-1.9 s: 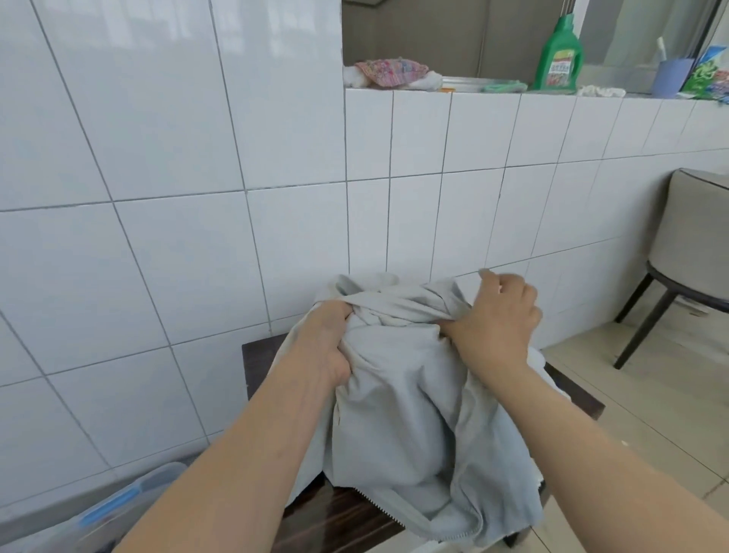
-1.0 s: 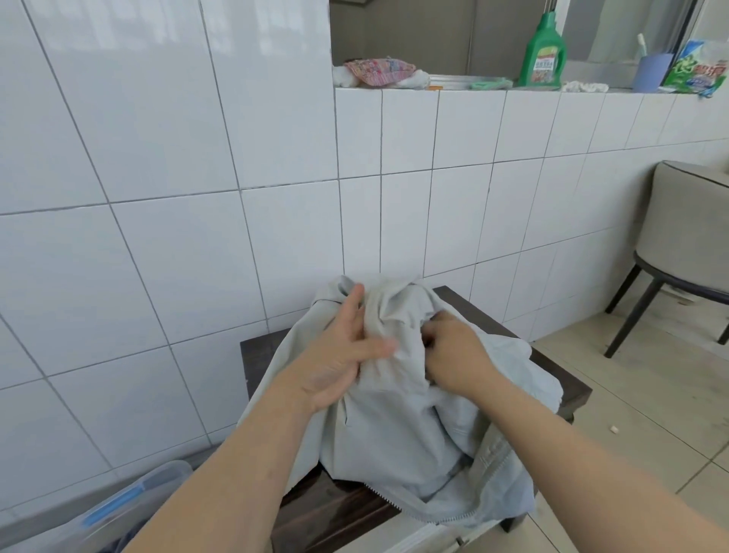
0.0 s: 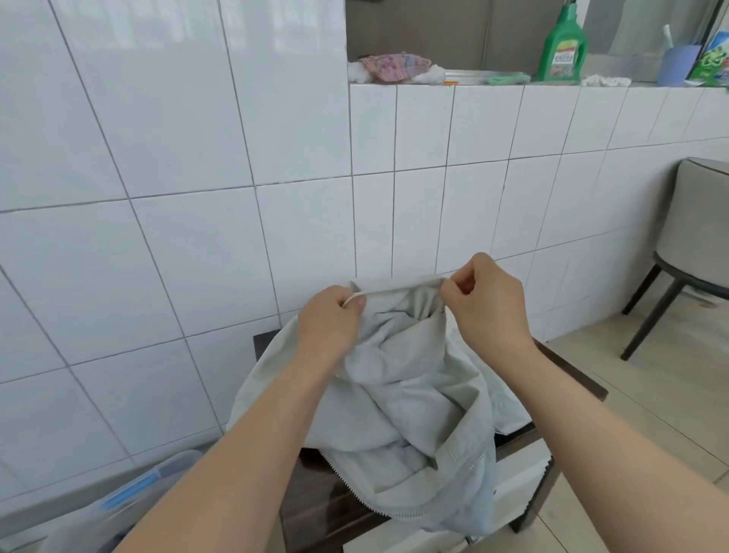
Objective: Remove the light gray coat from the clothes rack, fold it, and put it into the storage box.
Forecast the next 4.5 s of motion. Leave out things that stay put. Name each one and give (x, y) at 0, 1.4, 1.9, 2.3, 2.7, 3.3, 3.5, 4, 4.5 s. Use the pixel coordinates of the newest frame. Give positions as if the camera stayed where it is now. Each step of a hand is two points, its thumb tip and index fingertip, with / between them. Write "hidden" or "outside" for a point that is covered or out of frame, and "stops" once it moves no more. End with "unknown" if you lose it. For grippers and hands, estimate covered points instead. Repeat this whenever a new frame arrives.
left hand: (352, 291)/(347, 312) (362, 305)/(372, 299) (391, 316)/(392, 320) (382, 359)/(390, 348) (358, 341)/(381, 322) (412, 363)/(393, 291) (374, 345)/(379, 312) (419, 265)/(388, 278) (369, 330)/(368, 330)
right hand: (457, 280)/(459, 284) (437, 310)/(447, 300) (391, 350)/(398, 322) (386, 361)/(401, 311) (417, 332)/(409, 340) (420, 326)/(427, 343) (454, 261)/(453, 281) (420, 269)/(430, 290) (464, 287)/(456, 309)

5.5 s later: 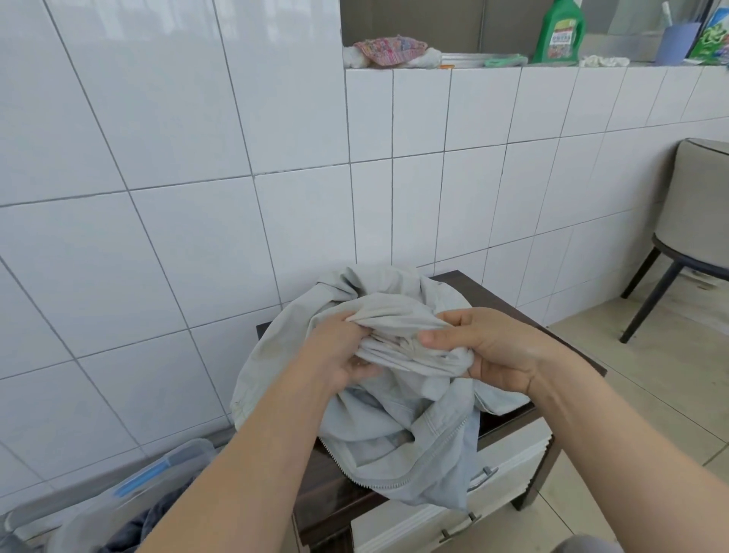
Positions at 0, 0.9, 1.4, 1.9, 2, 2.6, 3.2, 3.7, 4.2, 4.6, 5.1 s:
light gray zip-up coat: (385, 393) (383, 389) (389, 383) (400, 376) (399, 376) (383, 382) (359, 376) (381, 371) (373, 343) (338, 361) (293, 334)
left hand: (380, 325)/(390, 318) (389, 294)/(410, 300) (370, 286)/(383, 296) (410, 275)/(357, 254) (445, 307)/(414, 242) (399, 305)/(374, 295) (308, 259)/(309, 265) (375, 254)/(364, 245) (369, 230)/(365, 240) (246, 202)/(264, 216) (202, 159)/(236, 180)
right hand: (417, 342)/(404, 337) (400, 325)/(410, 311) (439, 306)/(436, 290) (483, 247)/(471, 245) (435, 257)/(420, 255) (370, 374)/(358, 361) (470, 321)/(455, 322) (391, 214)/(375, 178) (448, 183)/(471, 134) (380, 264)/(405, 292) (334, 295)/(344, 275)

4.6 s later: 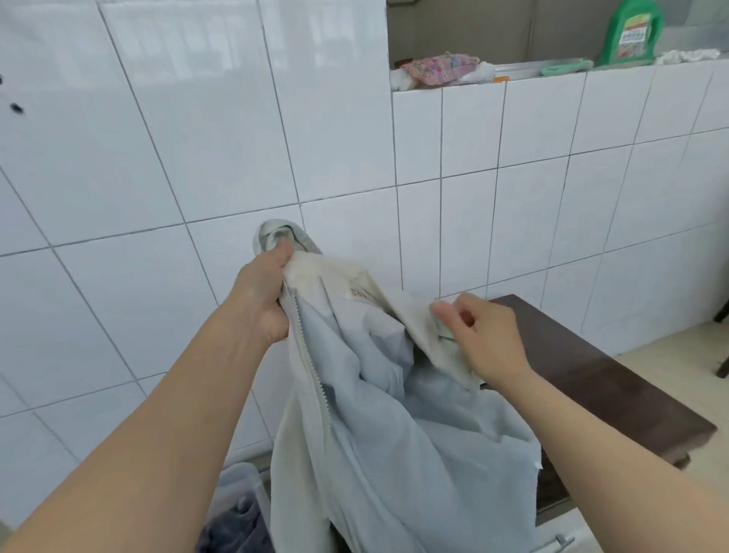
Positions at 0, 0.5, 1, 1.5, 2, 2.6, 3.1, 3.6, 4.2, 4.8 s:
light gray zip-up coat: (387, 410) (339, 375) (311, 365) (350, 371) (489, 276) (477, 315) (468, 298) (442, 389) (445, 387) (428, 376)
left hand: (293, 238)/(311, 251) (251, 198)/(284, 218) (211, 149)/(251, 167) (263, 66)/(275, 104) outside outside outside (443, 373)/(427, 365) (430, 343)/(424, 324) (404, 369)/(390, 381)
right hand: (434, 301)/(461, 333) (380, 329)/(391, 307) (363, 298)/(363, 323) (496, 278)/(511, 285) outside outside outside (436, 359)/(441, 341) (441, 331)/(439, 319) (416, 393)/(438, 396)

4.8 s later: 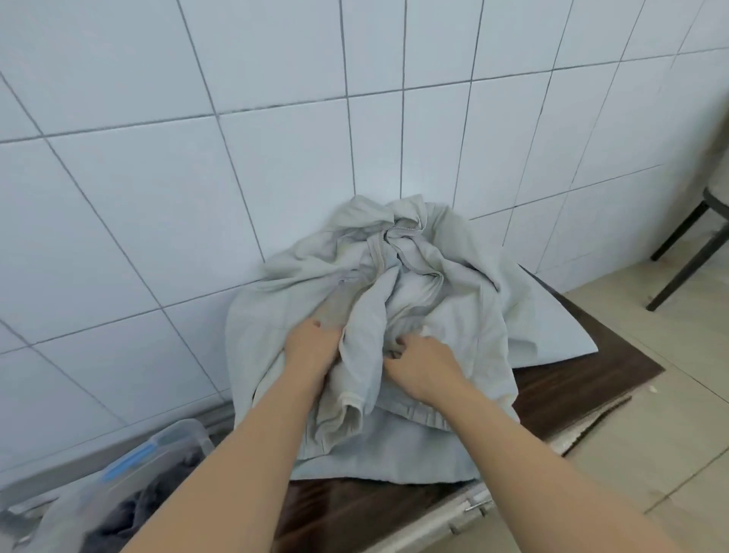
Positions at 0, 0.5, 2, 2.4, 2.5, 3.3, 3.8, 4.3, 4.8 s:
light gray zip-up coat: (382, 331) (379, 356) (392, 371) (388, 378) (389, 375) (388, 378) (386, 385) stops
left hand: (354, 325)/(338, 337) (265, 288)/(247, 279) (371, 442)/(379, 436) (396, 466)/(392, 464) (397, 467)/(391, 464) (379, 426)/(377, 428) (372, 428)/(370, 429) (383, 442)/(377, 425) (378, 451)/(378, 440)
right hand: (366, 352)/(392, 351) (529, 275)/(518, 282) (395, 460)/(405, 460) (388, 457)/(400, 471) (398, 434)/(414, 464) (403, 452)/(403, 447) (398, 443)/(407, 456) (397, 433)/(414, 454) (369, 456)/(372, 500)

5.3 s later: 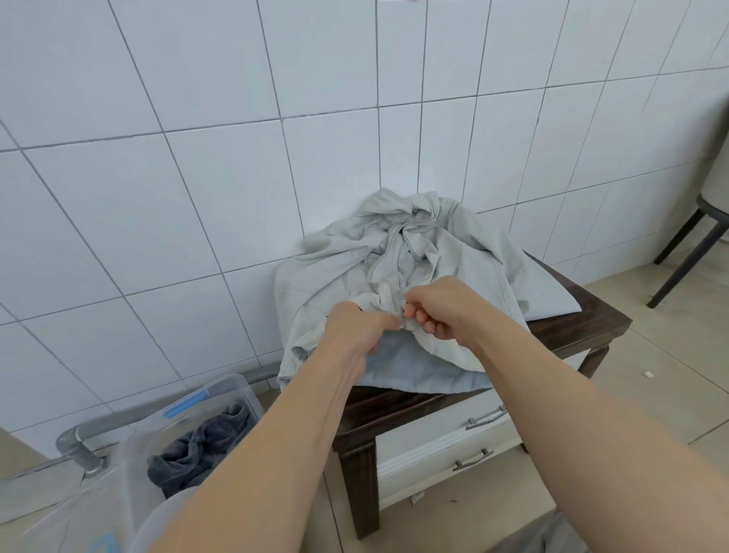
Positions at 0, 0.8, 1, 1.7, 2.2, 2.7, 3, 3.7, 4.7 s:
light gray zip-up coat: (404, 287) (411, 299) (417, 299) (416, 313) (418, 326) (422, 319) (417, 314) (440, 310) (405, 326)
left hand: (399, 324)/(379, 323) (429, 363)/(421, 373) (406, 293)/(374, 324) (440, 264)/(405, 283) (444, 297)/(415, 302) (446, 277)/(422, 264) (411, 253)/(403, 270) (388, 281)/(370, 259) (381, 289)/(371, 271)
right hand: (410, 305)/(408, 315) (463, 273)/(456, 274) (440, 266)/(437, 275) (434, 222)/(430, 228) (451, 219)/(444, 224) (458, 208)/(452, 211) (443, 231)/(460, 211) (533, 195)/(530, 188) (413, 290)/(419, 272)

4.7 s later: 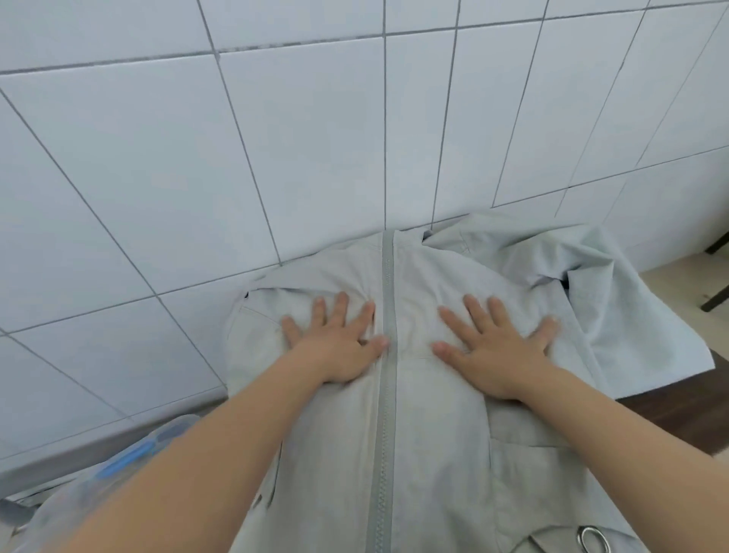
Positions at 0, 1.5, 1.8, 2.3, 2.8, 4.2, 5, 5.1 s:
light gray zip-up coat: (421, 393) (478, 401) (487, 419) (486, 442) (485, 420) (438, 432) (552, 401) (550, 402)
left hand: (386, 335)/(372, 299) (272, 416)/(274, 421) (303, 453)/(291, 470) (314, 449)/(304, 439) (263, 384)/(237, 420) outside (436, 258)/(414, 255) (407, 332)/(388, 326)
right hand: (437, 340)/(444, 304) (398, 408)/(412, 356) (405, 464)/(442, 401) (418, 439)/(450, 366) (360, 392)/(380, 332) (213, 453)/(275, 450) (493, 400)/(474, 391) (482, 403)/(472, 390)

